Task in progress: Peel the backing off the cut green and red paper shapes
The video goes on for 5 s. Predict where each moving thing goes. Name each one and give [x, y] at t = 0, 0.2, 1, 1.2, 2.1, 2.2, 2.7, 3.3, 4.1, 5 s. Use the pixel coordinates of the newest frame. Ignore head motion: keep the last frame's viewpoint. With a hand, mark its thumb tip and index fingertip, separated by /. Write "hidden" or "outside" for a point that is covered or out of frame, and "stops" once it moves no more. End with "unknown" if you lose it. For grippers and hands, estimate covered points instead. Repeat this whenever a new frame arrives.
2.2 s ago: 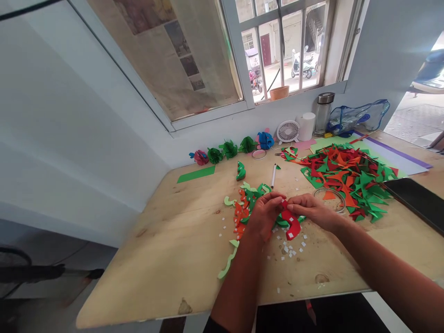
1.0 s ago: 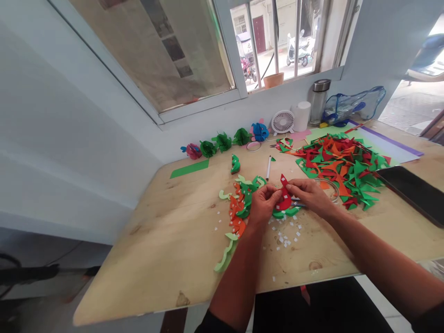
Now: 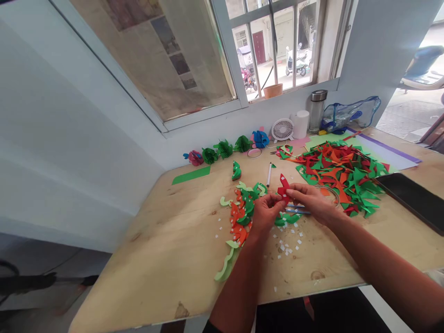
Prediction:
red wavy paper cutout: [284, 190] [284, 187] [288, 187] [288, 186] [284, 185] [284, 184] [280, 187] [274, 189] [279, 190] [280, 189]
left hand: [288, 201]/[284, 203] [289, 201]/[285, 199] [290, 204]/[285, 192] [290, 204]/[287, 196] [284, 196]/[283, 194] [283, 194]/[283, 196] [280, 193]/[279, 191] [275, 193]/[274, 192] [281, 196]/[281, 195] [282, 196]/[282, 195]

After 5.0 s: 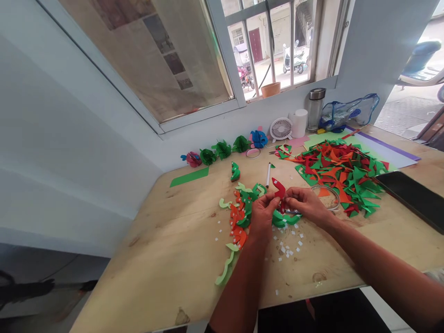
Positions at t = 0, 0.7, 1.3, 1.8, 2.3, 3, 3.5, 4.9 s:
red wavy paper cutout: [280, 191] [272, 194] [278, 196] [287, 202] [282, 206] [288, 212] [288, 213] [294, 198]
left hand: [282, 198]/[282, 197] [271, 195]/[269, 195] [278, 198]/[276, 199] [285, 201]/[284, 200] [278, 196]/[278, 197] [277, 197]/[279, 195] [281, 200]/[285, 197] [282, 197]/[284, 199]
right hand: [282, 202]/[285, 205] [283, 205]/[292, 214] [286, 197]/[283, 198] [287, 196]/[288, 197] [282, 200]/[284, 204] [281, 198]/[284, 204] [282, 198]/[287, 205] [291, 185]/[292, 190]

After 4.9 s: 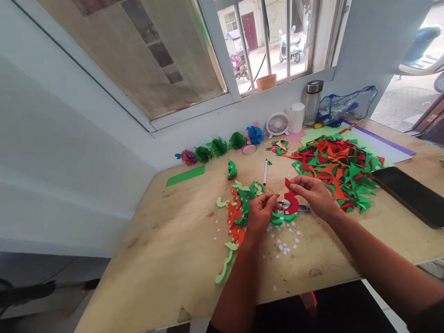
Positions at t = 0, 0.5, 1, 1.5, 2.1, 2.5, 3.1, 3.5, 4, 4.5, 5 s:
red wavy paper cutout: [291, 198] [289, 200] [290, 202] [283, 207] [278, 206] [283, 200] [281, 196] [280, 191] [277, 190] [283, 185] [284, 185]
left hand: [279, 197]/[282, 198] [290, 210]/[293, 204] [289, 211]/[292, 206] [280, 198]/[281, 197] [272, 195]/[273, 197] [278, 197]/[278, 199] [279, 197]/[278, 198] [278, 201]/[276, 203] [276, 200]/[274, 198] [273, 199]/[274, 194] [276, 198]/[279, 195]
right hand: [289, 186]/[290, 190] [288, 187]/[287, 189] [289, 189]/[287, 193] [282, 196]/[278, 197] [279, 198]/[276, 202] [282, 194]/[280, 199] [283, 195]/[279, 200] [284, 194]/[276, 196] [283, 200]/[280, 203] [279, 197]/[279, 202] [280, 197]/[280, 201]

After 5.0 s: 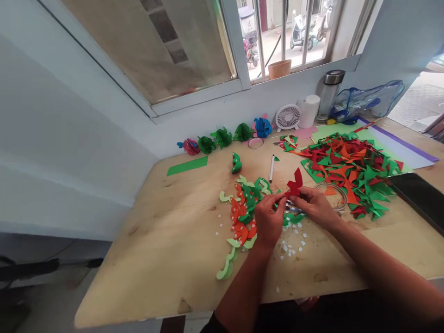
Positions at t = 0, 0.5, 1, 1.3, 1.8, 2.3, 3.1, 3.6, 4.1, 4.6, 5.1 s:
red wavy paper cutout: [294, 186] [295, 188] [294, 187] [296, 184] [293, 183] [298, 184] [294, 186] [296, 187] [296, 188] [297, 191] [288, 204]
left hand: [284, 199]/[287, 196] [284, 199]/[287, 199] [285, 196]/[286, 199] [284, 196]/[288, 197] [283, 197]/[287, 199] [288, 201]/[293, 200] [286, 201]/[291, 203] [288, 203]/[293, 203] [287, 201]/[289, 203] [292, 207]/[288, 204] [292, 229]/[285, 221]
right hand: [289, 198]/[289, 203] [290, 200]/[287, 203] [288, 200]/[287, 202] [289, 197]/[289, 200] [290, 195]/[290, 199] [296, 197]/[295, 200] [295, 199]/[293, 201] [295, 199]/[296, 201] [295, 199]/[295, 201] [299, 207]/[294, 208] [299, 217]/[296, 218]

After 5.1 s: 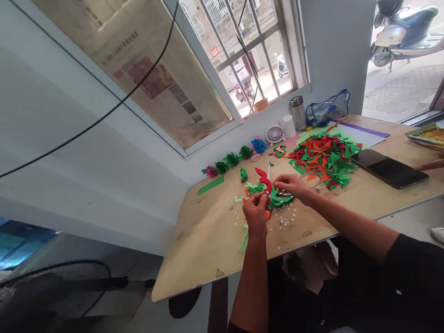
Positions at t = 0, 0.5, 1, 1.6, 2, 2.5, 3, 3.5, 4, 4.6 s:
red wavy paper cutout: [264, 181] [271, 193] [269, 202] [260, 206] [260, 204] [259, 201] stops
left hand: [267, 194]/[267, 193] [278, 214]/[280, 210] [278, 223]/[281, 219] [272, 222]/[274, 218] [272, 219]/[274, 216] [271, 215]/[273, 211] [271, 212]/[273, 210] [267, 211]/[269, 209] [261, 210]/[260, 209] [262, 210]/[261, 209]
right hand: [272, 187]/[273, 190] [281, 212]/[278, 212] [283, 216]/[277, 218] [275, 216]/[272, 220] [275, 214]/[273, 217] [273, 210]/[271, 214] [275, 208]/[272, 212] [272, 207]/[269, 211] [273, 203]/[271, 207] [297, 190]/[295, 192]

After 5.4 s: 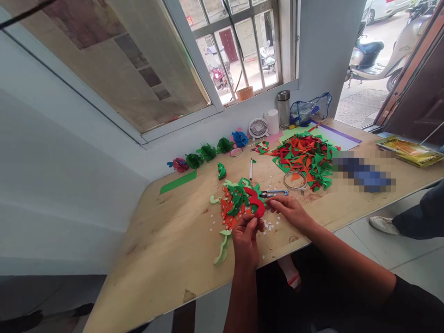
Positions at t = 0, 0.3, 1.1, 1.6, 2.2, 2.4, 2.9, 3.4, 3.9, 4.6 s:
red wavy paper cutout: [256, 203] [259, 204] [259, 208] [259, 207] [264, 213] stops
left hand: [257, 219]/[256, 218] [258, 219]/[257, 219] [257, 220]/[258, 216] [260, 221]/[260, 219] [264, 225]/[265, 221] stops
right hand: [270, 202]/[266, 208] [265, 209]/[264, 215] [266, 212]/[263, 217] [267, 213]/[261, 214] [271, 218]/[267, 220] [271, 218]/[266, 220] [270, 218]/[265, 221] stops

